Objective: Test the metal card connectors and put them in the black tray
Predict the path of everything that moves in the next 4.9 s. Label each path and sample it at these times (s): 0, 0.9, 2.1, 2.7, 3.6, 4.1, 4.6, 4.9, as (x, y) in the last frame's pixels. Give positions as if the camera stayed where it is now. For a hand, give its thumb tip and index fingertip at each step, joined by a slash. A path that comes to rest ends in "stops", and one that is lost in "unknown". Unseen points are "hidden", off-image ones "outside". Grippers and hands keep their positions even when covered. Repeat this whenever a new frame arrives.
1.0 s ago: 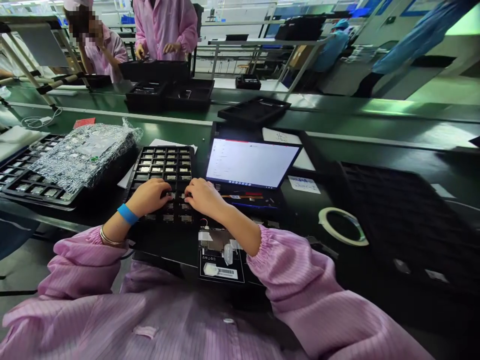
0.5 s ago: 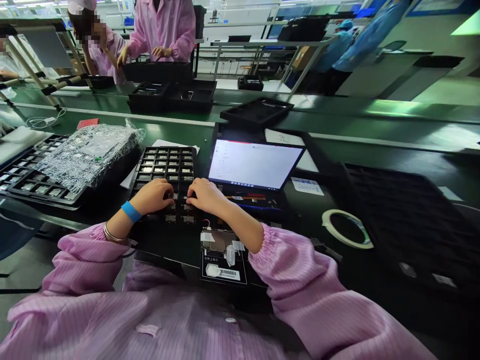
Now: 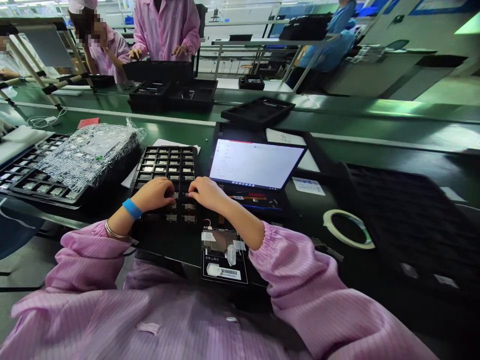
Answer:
metal card connector: hidden hidden (265, 234) (262, 247) (255, 274) (247, 280) (248, 287) (250, 293)
left hand: (173, 199)/(173, 194) (170, 195)/(171, 196) (228, 245)/(230, 236) (256, 240)/(261, 237) (262, 276)/(265, 267) (260, 289)/(262, 270) (261, 295)/(266, 277) (253, 291)/(265, 274)
right hand: (189, 194)/(190, 195) (193, 194)/(188, 195) (306, 241)/(294, 229) (267, 229)/(259, 227) (263, 274)/(259, 247) (270, 285)/(271, 291) (267, 287)/(277, 300) (267, 288)/(278, 301)

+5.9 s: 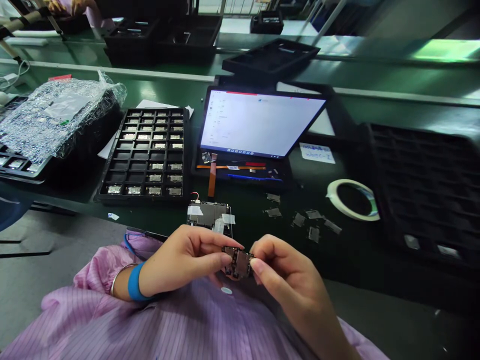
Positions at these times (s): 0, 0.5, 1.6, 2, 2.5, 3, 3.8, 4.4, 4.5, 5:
metal card connector: (230, 260) (232, 260) (229, 273) (230, 271) (231, 270) (232, 271) (231, 267) (188, 198) (136, 163) (135, 175)
metal card connector: (242, 263) (243, 265) (243, 278) (246, 276) (250, 274) (250, 275) (248, 271) (190, 198) (137, 163) (136, 164)
left hand: (236, 259)/(245, 251) (236, 260)/(247, 249) (236, 276)/(249, 255) (234, 270)/(246, 255) (230, 266)/(246, 255) (232, 267)/(247, 257) (230, 268)/(246, 253) (182, 197)/(176, 191) (144, 168)/(144, 163) (135, 172)/(140, 175)
right hand: (249, 256)/(259, 273) (247, 258)/(258, 272) (249, 271)/(258, 283) (251, 268)/(259, 283) (256, 265)/(265, 282) (256, 266)/(265, 283) (254, 264)/(265, 281) (243, 247)/(243, 257) stops

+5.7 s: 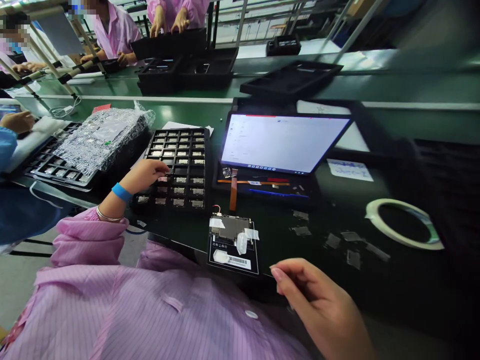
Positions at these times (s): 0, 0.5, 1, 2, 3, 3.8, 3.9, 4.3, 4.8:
metal card connector: (301, 231) (301, 231) (301, 231) (309, 257) (270, 288) (277, 280) (279, 280) (279, 283) (277, 284)
metal card connector: (333, 241) (333, 241) (335, 253) (339, 280) (292, 298) (304, 293) stops
left hand: (164, 173)/(170, 172) (165, 175)/(170, 173) (291, 242)/(287, 239) (327, 263)/(315, 269) (291, 310)/(288, 298) (274, 291)/(295, 270) (276, 291)/(296, 270) (278, 300)/(291, 270) (278, 311)/(288, 272)
right hand: (273, 268)/(272, 278) (320, 258)/(320, 259) (336, 242)/(329, 235) (334, 266)/(330, 258) (294, 296)/(303, 322) (307, 290)/(319, 321) stops

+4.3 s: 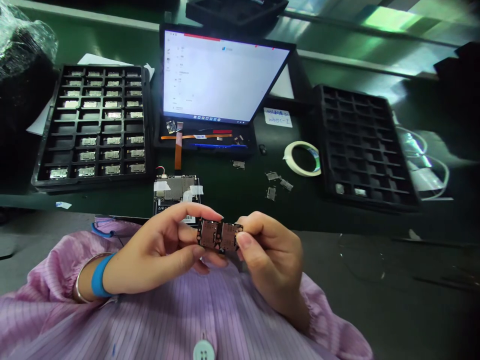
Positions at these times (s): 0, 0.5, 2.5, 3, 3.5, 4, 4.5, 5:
metal card connector: (209, 234) (208, 235) (52, 151) (60, 156) stops
metal card connector: (229, 237) (227, 237) hidden (47, 134) (54, 138) (62, 142) stops
metal card connector: (239, 164) (239, 164) (239, 164) (239, 164) (239, 164) (239, 164) (239, 169) (240, 175)
metal card connector: (271, 194) (271, 194) (271, 194) (271, 194) (271, 194) (276, 191) (261, 199) (268, 191)
left hand: (209, 248)/(221, 217) (209, 257)/(219, 219) (55, 152)/(59, 154) (58, 132)/(67, 135) (68, 138)/(71, 138) (224, 190)/(224, 185) (240, 168)/(240, 169) (237, 182)/(235, 169)

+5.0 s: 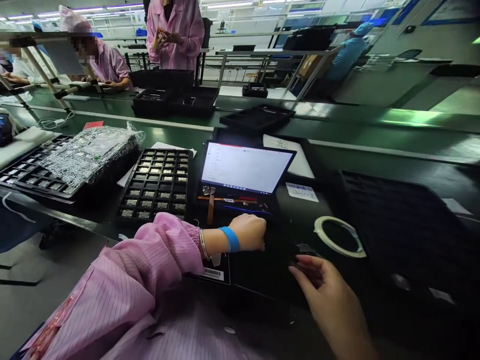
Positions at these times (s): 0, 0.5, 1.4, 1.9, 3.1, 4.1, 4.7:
metal card connector: (264, 240) (264, 247) (237, 289) (235, 285) (224, 272) (223, 271) (227, 274)
metal card connector: (293, 263) (282, 269) (252, 298) (251, 293) hidden (238, 276) (243, 277)
left hand: (263, 248)/(261, 235) (263, 243)/(265, 238) (235, 296)/(248, 281) (234, 297)/(247, 279) (224, 291)/(233, 249) (230, 281)/(224, 241) (234, 289)/(234, 267)
right hand: (290, 263)/(294, 260) (283, 269)/(272, 255) (259, 298)/(247, 260) (260, 295)/(250, 259) (230, 282)/(225, 268) (226, 285)/(231, 290) (233, 287)/(237, 296)

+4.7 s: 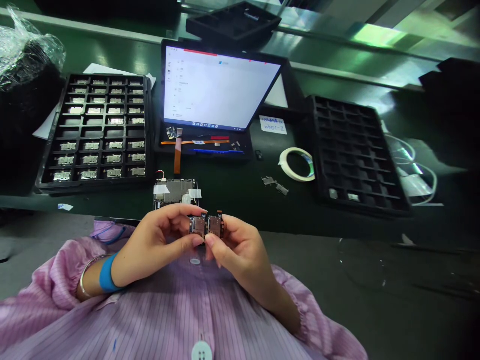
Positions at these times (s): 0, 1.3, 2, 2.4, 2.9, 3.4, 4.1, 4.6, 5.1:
metal card connector: (215, 226) (215, 226) (213, 227) (211, 228) (210, 229) (209, 228) (209, 229) (203, 224) (168, 158)
left hand: (205, 239)/(205, 215) (207, 249)/(209, 218) (207, 247)/(212, 217) (206, 248)/(211, 216) (206, 247)/(210, 217) (205, 244)/(207, 217) (209, 250)/(214, 220) (198, 217)/(211, 232) (111, 145)/(124, 139)
right hand: (205, 235)/(208, 242) (206, 235)/(208, 241) (204, 236)/(206, 243) (203, 237)/(207, 244) (214, 229)/(213, 247) (216, 224)/(219, 248) (216, 226)/(220, 248) (211, 222)/(215, 243) (171, 156)/(173, 156)

